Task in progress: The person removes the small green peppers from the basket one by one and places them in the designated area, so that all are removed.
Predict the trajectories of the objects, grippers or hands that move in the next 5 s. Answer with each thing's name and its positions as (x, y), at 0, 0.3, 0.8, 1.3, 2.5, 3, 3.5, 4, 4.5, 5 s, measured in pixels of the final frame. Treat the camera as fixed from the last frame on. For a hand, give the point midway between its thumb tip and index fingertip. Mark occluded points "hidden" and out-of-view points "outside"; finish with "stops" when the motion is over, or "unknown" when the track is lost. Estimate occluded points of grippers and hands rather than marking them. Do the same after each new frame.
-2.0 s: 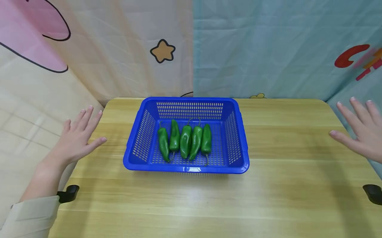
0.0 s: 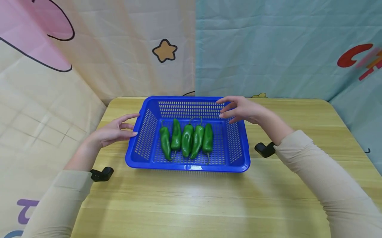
right hand: (219, 109) (210, 111) (203, 123) (206, 128) (202, 134) (204, 134) (203, 133) stops

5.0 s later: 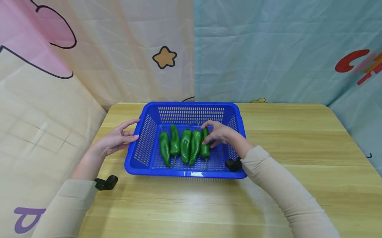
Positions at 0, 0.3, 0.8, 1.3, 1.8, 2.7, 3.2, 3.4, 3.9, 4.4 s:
small green pepper: (205, 144) (204, 142) (203, 138) (203, 135) (205, 131) (215, 124) (224, 121) (229, 120) (242, 117) (255, 117)
right hand: (201, 137) (200, 136) (199, 130) (199, 126) (202, 122) (214, 116) (224, 113) (228, 112) (242, 109) (255, 109)

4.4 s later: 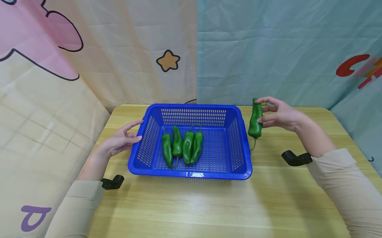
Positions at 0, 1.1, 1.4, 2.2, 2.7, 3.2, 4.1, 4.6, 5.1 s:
small green pepper: (256, 120) (259, 132) (256, 134) (252, 129) (251, 126) stops
right hand: (256, 112) (259, 125) (256, 128) (252, 122) (251, 120) (255, 120) (260, 117) (258, 108) (237, 111)

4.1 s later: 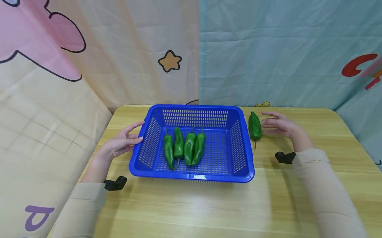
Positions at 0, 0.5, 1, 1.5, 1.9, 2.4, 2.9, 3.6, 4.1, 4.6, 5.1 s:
small green pepper: (199, 148) (199, 148) (199, 148) (199, 148) (199, 148) (201, 149) (203, 148) (204, 149) (203, 147) (202, 142) (204, 136)
right hand: (263, 118) (261, 109) (239, 112) (212, 121) (200, 131) (199, 138) (200, 141) (200, 143) (200, 140) (200, 134) (202, 128)

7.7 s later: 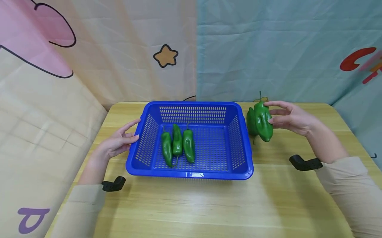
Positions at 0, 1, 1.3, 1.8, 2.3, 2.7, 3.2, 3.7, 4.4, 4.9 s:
small green pepper: (263, 122) (273, 127) (272, 128) (270, 130) (267, 129) (267, 128) (267, 125) (265, 124) stops
right hand: (267, 113) (273, 121) (274, 122) (272, 124) (268, 123) (266, 120) (265, 119) (265, 118) (270, 117) (271, 114)

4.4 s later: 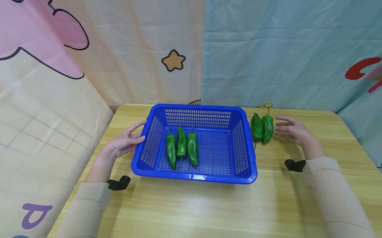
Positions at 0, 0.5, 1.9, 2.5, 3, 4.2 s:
right hand: (274, 122) (275, 120) (231, 120) (211, 123) (201, 126) (190, 142)

